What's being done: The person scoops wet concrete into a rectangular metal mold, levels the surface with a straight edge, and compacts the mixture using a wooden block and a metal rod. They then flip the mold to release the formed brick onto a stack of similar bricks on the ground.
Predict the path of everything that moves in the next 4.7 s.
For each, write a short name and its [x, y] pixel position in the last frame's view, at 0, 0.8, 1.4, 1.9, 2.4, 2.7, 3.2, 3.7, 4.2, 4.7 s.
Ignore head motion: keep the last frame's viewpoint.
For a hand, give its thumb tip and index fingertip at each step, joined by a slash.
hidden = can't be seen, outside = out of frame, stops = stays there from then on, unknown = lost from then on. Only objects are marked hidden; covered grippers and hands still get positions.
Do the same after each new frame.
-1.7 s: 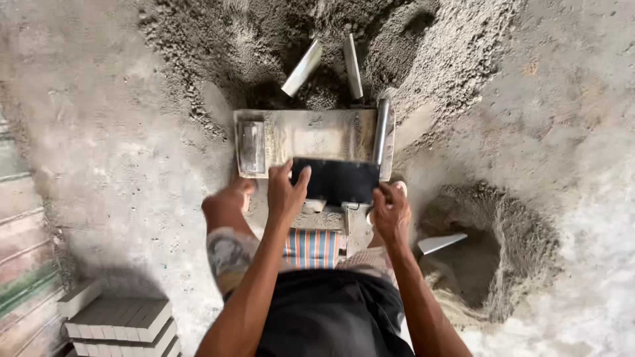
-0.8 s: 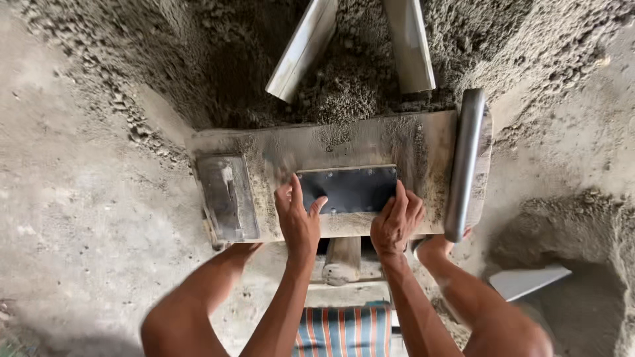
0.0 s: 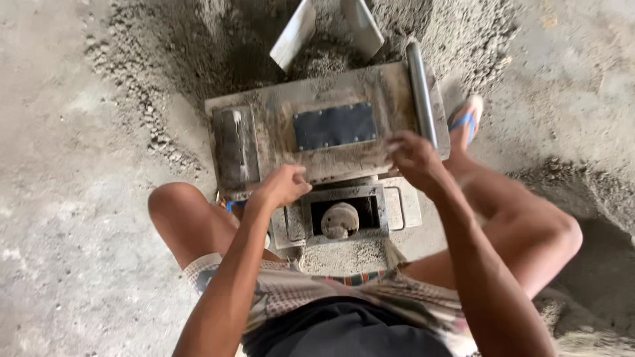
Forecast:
rectangular metal mold with handles: [344, 215] [349, 228] [339, 132] [339, 117] stops
narrow metal scraper plate: [293, 35] [293, 35] [293, 35] [293, 35] [300, 8] outside [275, 45] [281, 31] [275, 5] [304, 19]
wide metal scraper plate: [362, 27] [362, 27] [362, 27] [362, 27] [366, 2] outside [365, 18] [353, 32] outside outside
left hand: [307, 192]/[306, 175] [293, 216]/[296, 220] [247, 123]/[261, 137] [246, 84]/[251, 96] [290, 3]/[288, 5] outside [270, 42]/[267, 49] [280, 35]/[282, 44] [275, 22]/[275, 19] [292, 35]/[292, 44]
right hand: [393, 157]/[386, 146] [402, 212]/[401, 216] [420, 91]/[411, 110] [416, 78]/[414, 80] [373, 2]/[376, 3] outside [369, 17]/[376, 30] [354, 38]/[350, 49] [377, 12]/[369, 29] [379, 17]/[377, 36]

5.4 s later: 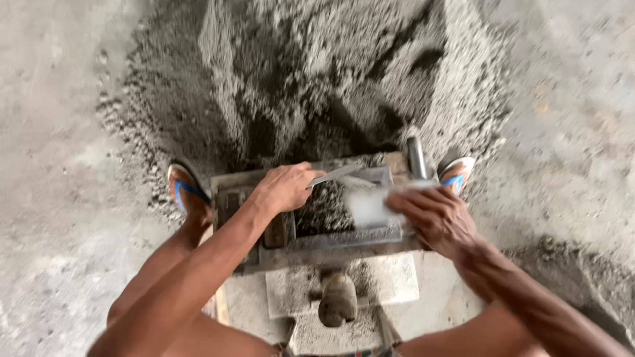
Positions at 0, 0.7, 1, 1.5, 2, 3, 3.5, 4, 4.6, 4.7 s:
narrow metal scraper plate: [329, 176] [272, 157] [277, 169] [302, 194] [348, 196] [315, 104] [309, 121] stops
wide metal scraper plate: [382, 204] [313, 149] [312, 156] [380, 182] [336, 236] [359, 95] [369, 108] stops
wooden tamping block: [209, 300] [209, 300] [209, 300] [209, 300] [209, 300] [209, 300] [209, 300] [209, 300] [199, 307] [182, 298]
left hand: [312, 193]/[322, 182] [273, 162]/[265, 156] [283, 183]/[272, 172] [313, 233]/[299, 214] [325, 209]/[346, 196] [311, 117]/[307, 105] [263, 191]/[268, 194] [151, 240]/[144, 230] [211, 302]/[203, 295] [191, 299]/[178, 295]
right hand: [409, 216]/[387, 205] [323, 149]/[323, 149] [331, 158]/[329, 158] [378, 213]/[366, 207] [374, 245]/[367, 232] [370, 121]/[377, 110] [406, 195]/[408, 204] [244, 162]/[256, 163] [147, 303]/[151, 296] [106, 288]/[119, 283]

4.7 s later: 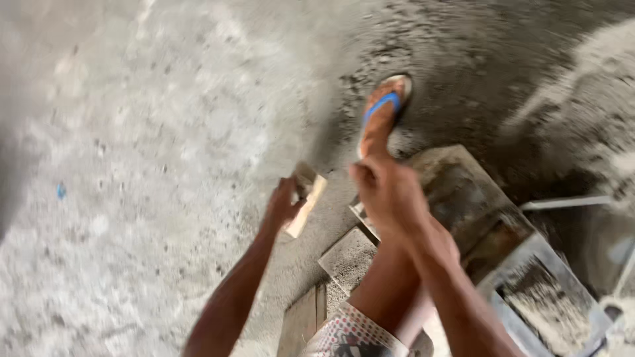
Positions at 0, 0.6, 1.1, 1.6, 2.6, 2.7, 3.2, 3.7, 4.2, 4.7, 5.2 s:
thick metal rod: [543, 330] [543, 330] [542, 334] outside [538, 350] outside outside outside outside outside [604, 348]
wooden tamping block: [304, 199] outside [613, 345] outside [573, 320] [567, 322] [552, 315] [558, 327] [546, 318] [573, 331] [577, 333]
left hand: [305, 205]/[297, 189] outside outside/[619, 355] outside [516, 323]/[559, 283] [513, 321]/[557, 283] [507, 323]/[547, 278] [522, 333]/[554, 283] [506, 321]/[552, 279] outside/[589, 326] [556, 347]/[591, 337]
right hand: [352, 171]/[355, 174] [598, 354]/[602, 352] [582, 343]/[588, 348] outside outside outside outside outside outside outside outside

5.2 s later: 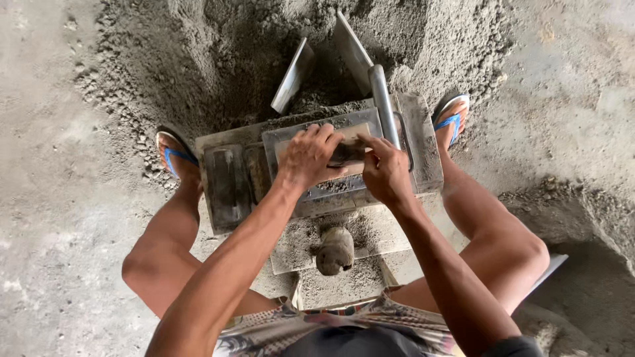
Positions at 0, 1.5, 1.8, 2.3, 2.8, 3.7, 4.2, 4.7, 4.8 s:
flat gray metal straight edge: [553, 267] [553, 267] [553, 267] [553, 267] [555, 294] [631, 266] [475, 178] [425, 139] [474, 119]
wooden tamping block: [331, 155] hidden [216, 270] stops
left hand: [341, 173]/[336, 147] [287, 140]/[276, 113] [339, 169]/[334, 139] [547, 143]/[552, 114] outside/[623, 256] outside/[633, 192] [328, 152]/[325, 128] [299, 157]/[299, 132] [278, 149]/[280, 121]
right hand: [371, 161]/[357, 138] [359, 162]/[357, 142] [349, 140]/[351, 111] [631, 253]/outside [528, 296]/[529, 301] [588, 271]/[596, 283] [462, 196]/[475, 190] [425, 171]/[443, 163] [457, 150]/[472, 140]

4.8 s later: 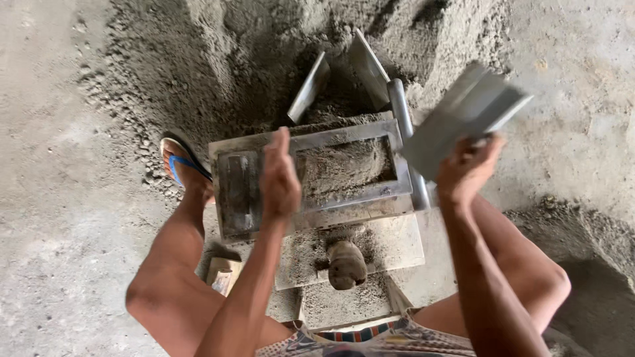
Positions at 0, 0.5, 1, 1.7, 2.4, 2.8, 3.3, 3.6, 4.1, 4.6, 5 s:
flat gray metal straight edge: [464, 121] [341, 184] [360, 164] [398, 160] [353, 167] [340, 177] [343, 172] [299, 180] [544, 193] [613, 272] [575, 273]
left hand: [285, 160]/[286, 135] [296, 175]/[292, 153] [299, 173]/[297, 153] [292, 177]/[292, 155] [211, 197]/[215, 169] [294, 175]/[290, 153] [298, 172]/[293, 151] [279, 174]/[275, 148] [510, 141]/[523, 118] [632, 255]/[634, 239] [523, 197]/[530, 182]
right hand: [453, 151]/[467, 141] [341, 186]/[363, 150] [363, 165]/[384, 122] [393, 168]/[415, 163] [342, 178]/[361, 174] [337, 184]/[363, 156] [343, 184]/[360, 177] [303, 182]/[315, 189] [562, 201]/[550, 208] [597, 290]/[633, 277] [564, 210]/[555, 204]

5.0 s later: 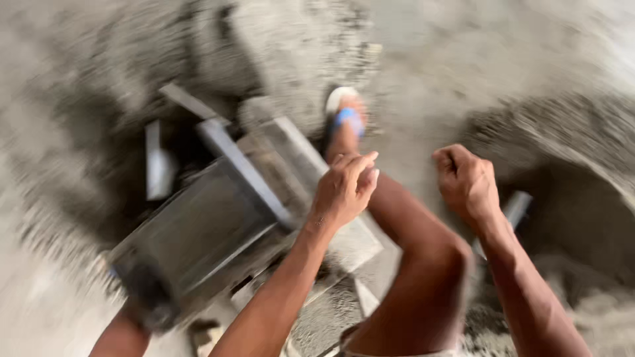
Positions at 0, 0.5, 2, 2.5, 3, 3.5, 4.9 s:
thick metal rod: [245, 174] [245, 174] [249, 174] [267, 217] [185, 270] [163, 243] [203, 261]
dark metal press lid with handle: [146, 288] [140, 274] [220, 218] [216, 218] [209, 226] [204, 217] [211, 223]
left hand: [371, 179]/[374, 160] [125, 279]/[111, 286] [217, 235]/[199, 218] [219, 231]/[195, 202] [197, 270]/[163, 233] [196, 271]/[161, 234] [196, 269]/[159, 237]
right hand: [438, 167]/[431, 164] [159, 271]/[155, 265] [270, 192]/[280, 187] [248, 203]/[262, 195] [144, 264]/[177, 277] [131, 261]/[170, 272] [175, 254]/[194, 272]

